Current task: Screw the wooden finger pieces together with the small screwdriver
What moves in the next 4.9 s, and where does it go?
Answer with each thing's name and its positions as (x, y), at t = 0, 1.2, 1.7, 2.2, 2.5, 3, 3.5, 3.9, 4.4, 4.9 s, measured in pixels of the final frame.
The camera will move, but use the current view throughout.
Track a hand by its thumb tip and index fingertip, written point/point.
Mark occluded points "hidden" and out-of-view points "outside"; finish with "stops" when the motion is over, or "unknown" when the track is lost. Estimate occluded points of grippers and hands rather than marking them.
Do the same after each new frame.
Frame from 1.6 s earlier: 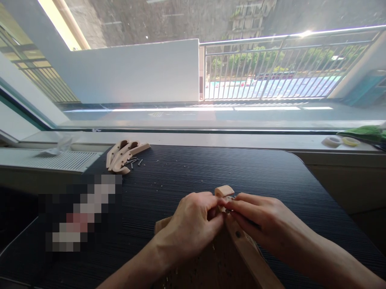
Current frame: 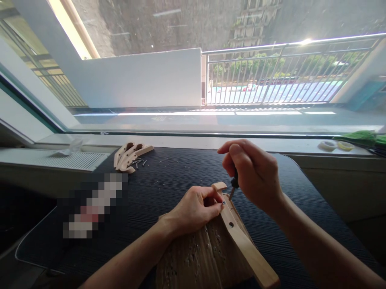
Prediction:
small black-handled screwdriver: (235, 182) (232, 190) (231, 186) (230, 185) (230, 188) (224, 185) (230, 185) (233, 186) (231, 181) hidden
dark brown wooden board: (202, 252) (195, 248) stops
right hand: (233, 147)/(220, 155) (233, 156)/(221, 165) (234, 156)/(222, 163) (232, 153)/(221, 162) (227, 160)/(218, 168) (215, 172)/(212, 176) (224, 191)/(240, 198) (231, 191)/(234, 192) (229, 187)/(236, 187) unknown

